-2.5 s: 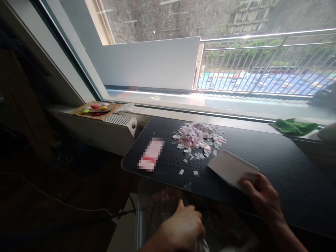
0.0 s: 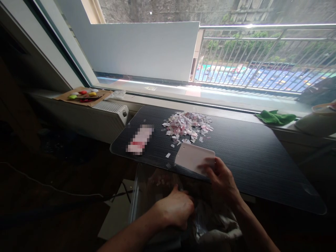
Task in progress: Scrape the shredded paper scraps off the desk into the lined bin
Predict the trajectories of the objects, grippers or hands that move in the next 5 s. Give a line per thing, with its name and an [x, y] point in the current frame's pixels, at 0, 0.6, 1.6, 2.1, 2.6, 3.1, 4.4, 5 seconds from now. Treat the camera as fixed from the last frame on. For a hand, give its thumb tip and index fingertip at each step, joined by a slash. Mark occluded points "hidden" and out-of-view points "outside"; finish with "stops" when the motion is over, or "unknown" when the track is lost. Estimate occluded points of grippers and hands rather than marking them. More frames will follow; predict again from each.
white plastic scraper: [195, 159] [189, 159] [189, 135] [135, 115] [158, 111] [183, 133] [197, 143] [202, 154]
clear plastic container: [159, 198] [158, 197] [148, 196] [146, 184] [146, 186] [147, 187] [150, 195] [145, 198]
lined fabric bin: [214, 216] [213, 213] [205, 207] [183, 187] [191, 192] [201, 199] [204, 206] [197, 202]
shredded paper scraps: [188, 126] [188, 126] [188, 126] [188, 126] [188, 126] [183, 120] [187, 124] [187, 125]
left hand: [184, 224]/[186, 221] [184, 224]/[187, 221] [176, 223]/[181, 222] [176, 203]/[174, 204] unknown
right hand: [205, 165]/[204, 161] [198, 165]/[197, 162] [196, 140]/[194, 135] [144, 117]/[141, 115] [165, 113]/[163, 110] [193, 133]/[190, 131] [210, 148]/[206, 144] [212, 155]/[211, 152]

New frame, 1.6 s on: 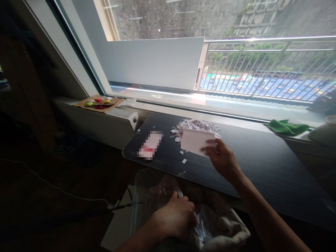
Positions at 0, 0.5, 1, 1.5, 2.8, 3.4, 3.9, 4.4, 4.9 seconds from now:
white plastic scraper: [198, 142] [146, 122] [168, 119] [192, 140] [206, 151] [212, 162] [206, 162] [211, 164] [200, 147]
clear plastic container: [156, 203] [153, 191] [154, 192] [155, 194] [159, 201] [155, 204] [151, 202] [152, 203] [161, 203]
lined fabric bin: [216, 219] [192, 196] [200, 202] [211, 210] [215, 218] [208, 213] [206, 212] [205, 212] [218, 222]
left hand: [186, 234]/[191, 234] [184, 213]/[182, 214] unknown
right hand: [206, 147]/[204, 143] [154, 124]/[152, 122] [175, 120]/[172, 118] [202, 140]/[199, 138] [221, 156]/[216, 152] [222, 164]/[220, 161] [215, 165]/[214, 163] [222, 169]/[220, 166] [210, 153]/[209, 150]

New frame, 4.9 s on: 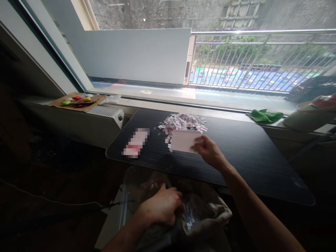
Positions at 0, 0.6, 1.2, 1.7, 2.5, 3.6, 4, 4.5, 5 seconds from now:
white plastic scraper: [186, 141] [186, 145] [178, 153] [175, 159] [186, 140] [198, 150] [190, 144] [198, 157] [193, 159]
clear plastic container: [149, 200] [150, 200] [154, 200] [154, 201] [144, 201] [134, 202] stops
lined fabric bin: [204, 210] [205, 211] [209, 212] [210, 212] [201, 207] [189, 199] stops
left hand: [171, 219]/[177, 223] [174, 220]/[178, 225] [181, 224]/[185, 224] [182, 224]/[186, 222] [169, 217]/[175, 222] [160, 207]/[172, 208] stops
right hand: [196, 146]/[195, 143] [193, 148]/[193, 145] [187, 156]/[187, 154] [186, 160]/[185, 158] [196, 145]/[193, 141] [207, 152]/[205, 149] [199, 150]/[198, 146] [207, 159]/[206, 156] [202, 161]/[201, 159]

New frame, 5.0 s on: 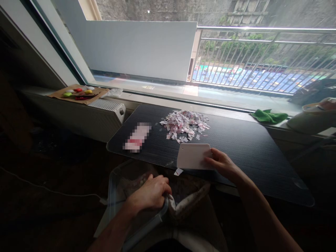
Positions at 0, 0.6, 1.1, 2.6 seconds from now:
white plastic scraper: [194, 156] [207, 145] [208, 145] [211, 144]
clear plastic container: [135, 196] [160, 202] [160, 197] [159, 187]
lined fabric bin: [187, 194] [216, 220] [213, 215] [209, 199]
left hand: [160, 201]/[171, 203] [180, 231]/[185, 235] [187, 238]/[185, 238] [188, 219]/[184, 218]
right hand: [203, 158]/[202, 156] [217, 152]/[216, 149] [217, 151]/[216, 148] [218, 149]/[217, 146]

